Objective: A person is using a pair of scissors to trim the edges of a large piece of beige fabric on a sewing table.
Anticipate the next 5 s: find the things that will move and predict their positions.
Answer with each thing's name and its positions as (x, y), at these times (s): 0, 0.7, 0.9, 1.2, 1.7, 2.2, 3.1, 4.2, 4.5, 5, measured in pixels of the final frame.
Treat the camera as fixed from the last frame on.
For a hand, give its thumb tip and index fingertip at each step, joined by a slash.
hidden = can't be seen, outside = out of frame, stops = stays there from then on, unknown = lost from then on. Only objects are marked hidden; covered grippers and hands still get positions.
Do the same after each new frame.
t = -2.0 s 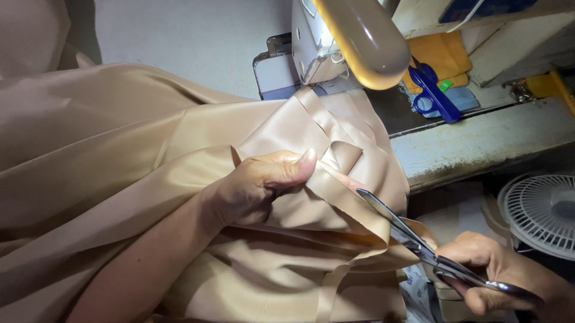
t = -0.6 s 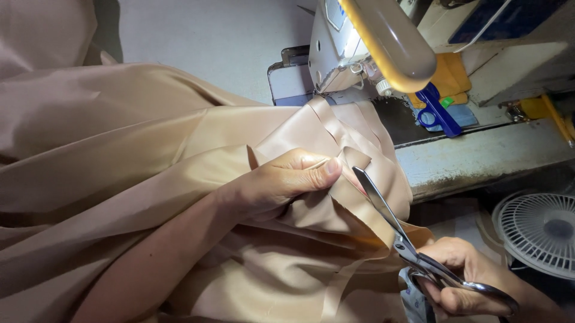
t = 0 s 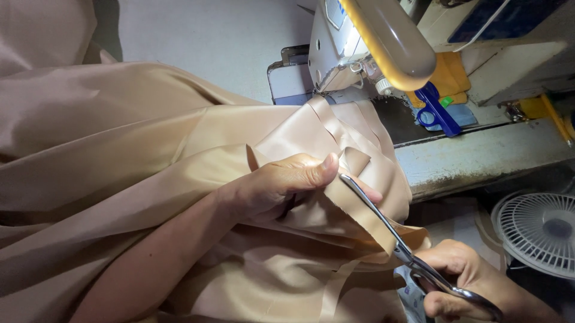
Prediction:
large metal scissors: (404, 253) (401, 254) (479, 204) (415, 208) (492, 196) (485, 202) (449, 263) (408, 249) stops
large beige satin fabric: (207, 169) (204, 169) (207, 169) (208, 166) (217, 137) (222, 142) (218, 164) (205, 163) stops
left hand: (336, 159)/(373, 198) (334, 163)/(372, 205) (329, 147)/(368, 191) (325, 138)/(322, 191) (279, 237)/(243, 202) (243, 240)/(207, 215) (327, 166)/(351, 164) (318, 148)/(354, 177) (320, 154)/(352, 183) (320, 154)/(352, 187)
right hand: (432, 300)/(445, 295) (426, 305)/(444, 292) (438, 257)/(446, 240) (399, 241)/(408, 226) (444, 243)/(448, 234) (438, 251)/(441, 241) (468, 318)/(456, 306) (454, 295)/(440, 298) (454, 289)/(444, 292) (458, 292)/(448, 294)

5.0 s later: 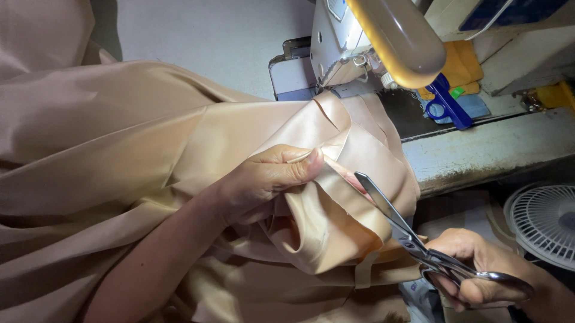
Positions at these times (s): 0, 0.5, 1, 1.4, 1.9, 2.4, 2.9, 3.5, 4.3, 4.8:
large metal scissors: (415, 247) (412, 248) (398, 245) (396, 249) (477, 192) (511, 184) (443, 208) (447, 255) (434, 253) (434, 253)
large beige satin fabric: (205, 167) (204, 168) (204, 172) (204, 172) (203, 176) (199, 149) (200, 162) (208, 167) stops
left hand: (323, 153)/(358, 186) (323, 154)/(354, 188) (328, 168)/(309, 233) (330, 172)/(329, 206) (324, 164)/(371, 200) (297, 221)/(254, 199) (314, 178)/(293, 175) (324, 173)/(358, 160) (311, 173)/(355, 193) (313, 171)/(350, 187)
right hand: (469, 295)/(458, 294) (448, 300)/(464, 289) (440, 304)/(442, 293) (425, 306)/(443, 297) (435, 241)/(434, 224) (455, 236)/(457, 228) (418, 245)/(426, 249) (484, 305)/(487, 305) (491, 301)/(484, 298) (490, 304)/(492, 301)

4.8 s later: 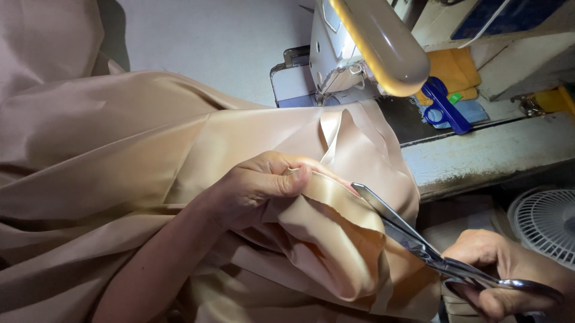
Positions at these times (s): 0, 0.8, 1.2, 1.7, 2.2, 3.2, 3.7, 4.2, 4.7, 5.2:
large metal scissors: (429, 255) (432, 269) (431, 268) (430, 269) (417, 266) (448, 238) (456, 270) (431, 273) (431, 274) (433, 219)
left hand: (309, 173)/(345, 189) (310, 177)/(352, 203) (309, 181)/(351, 208) (313, 185)/(353, 208) (315, 196)/(344, 227) (307, 176)/(347, 210) (304, 170)/(350, 201) (297, 169)/(319, 203) (297, 173)/(305, 213) (305, 171)/(335, 203)
right hand: (483, 304)/(489, 302) (476, 309)/(483, 311) (478, 309)/(485, 306) (467, 314)/(488, 303) (447, 312)/(470, 300) (449, 290)/(463, 282) (505, 321)/(495, 319) (491, 311)/(484, 319) (481, 321)/(489, 308) (419, 275)/(408, 253)

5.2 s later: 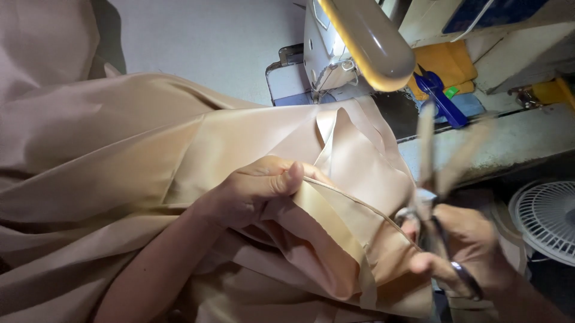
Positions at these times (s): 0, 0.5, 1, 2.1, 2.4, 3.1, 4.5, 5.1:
large metal scissors: (429, 211) (509, 202) (465, 224) (429, 240) (423, 241) (422, 245) (445, 188) (488, 212)
large beige satin fabric: (203, 174) (203, 235) (200, 168) (199, 168) (202, 168) (197, 169) (192, 174) (201, 153)
left hand: (301, 166)/(332, 197) (257, 206)/(244, 205) (308, 162)/(306, 154) (296, 159)/(340, 178) (298, 162)/(332, 179) (296, 156)/(279, 206) (292, 164)/(341, 206) (259, 266)/(216, 227)
right hand: (416, 265)/(406, 245) (467, 252)/(463, 245) (445, 268)/(454, 263) (480, 283)/(480, 290) (467, 283)/(480, 273) (467, 290)/(483, 284) (420, 228)/(420, 201) (451, 251)/(437, 248)

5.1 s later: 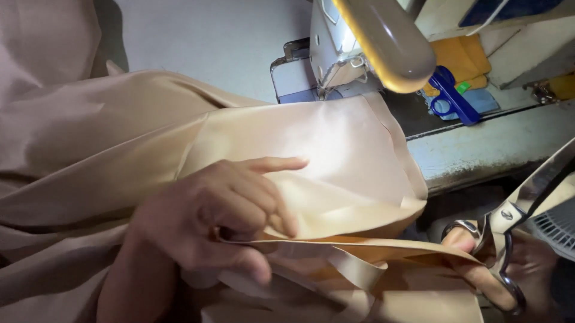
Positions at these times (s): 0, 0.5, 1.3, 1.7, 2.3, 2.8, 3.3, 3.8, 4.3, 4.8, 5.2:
large metal scissors: (505, 217) (557, 218) (496, 260) (474, 255) (473, 247) (471, 253) (444, 242) (441, 248) (432, 247) (436, 243) (461, 184)
large beige satin fabric: (205, 156) (203, 132) (233, 161) (228, 160) (226, 158) (226, 161) (223, 163) (221, 166) stops
left hand: (267, 280)/(221, 237) (288, 216)/(273, 213) (344, 167)/(382, 160) (336, 153)/(380, 159) (329, 162)/(376, 182) (329, 163)/(375, 190) (332, 170)/(370, 197) (331, 163)/(390, 189) (329, 166)/(389, 205) (330, 163)/(384, 209) (344, 177)/(364, 201)
right hand: (464, 257)/(449, 253) (490, 252)/(475, 241) (535, 322)/(526, 304) (518, 305)/(517, 306) (543, 287)/(529, 294) (527, 302)/(530, 291) (520, 294)/(518, 291) (494, 303)/(503, 297) (478, 293)/(496, 288) (478, 300)/(500, 285) (438, 235)/(438, 215)

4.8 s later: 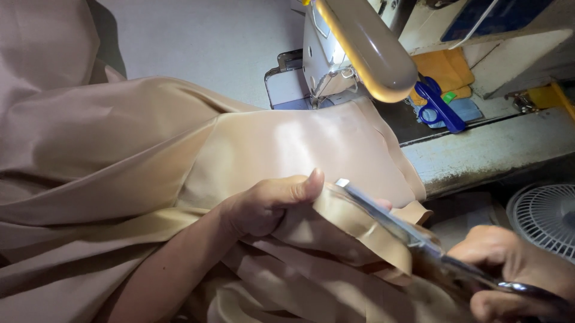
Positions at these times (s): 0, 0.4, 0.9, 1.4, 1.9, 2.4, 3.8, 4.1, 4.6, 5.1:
large metal scissors: (428, 249) (450, 192) (514, 228) (529, 215) (520, 213) (477, 263) (450, 253) (437, 250) (429, 253) (422, 252)
large beige satin fabric: (214, 176) (215, 176) (219, 162) (217, 144) (230, 165) (234, 166) (225, 170) (220, 173) stops
left hand: (324, 172)/(377, 217) (337, 186)/(357, 209) (297, 286)/(254, 272) (324, 226)/(301, 193) (338, 175)/(334, 161) (326, 157)/(372, 171) (321, 159)/(363, 193) (316, 169)/(350, 205) (326, 178)/(376, 208) (326, 184)/(379, 210)
right hand: (469, 305)/(490, 291) (429, 242)/(429, 222) (483, 261)/(477, 283) (485, 259)/(484, 253) (508, 252)/(512, 268) (522, 314)/(522, 316) (506, 305)/(511, 300) (500, 301)/(502, 298) (473, 301)/(479, 300) (469, 298)/(468, 301)

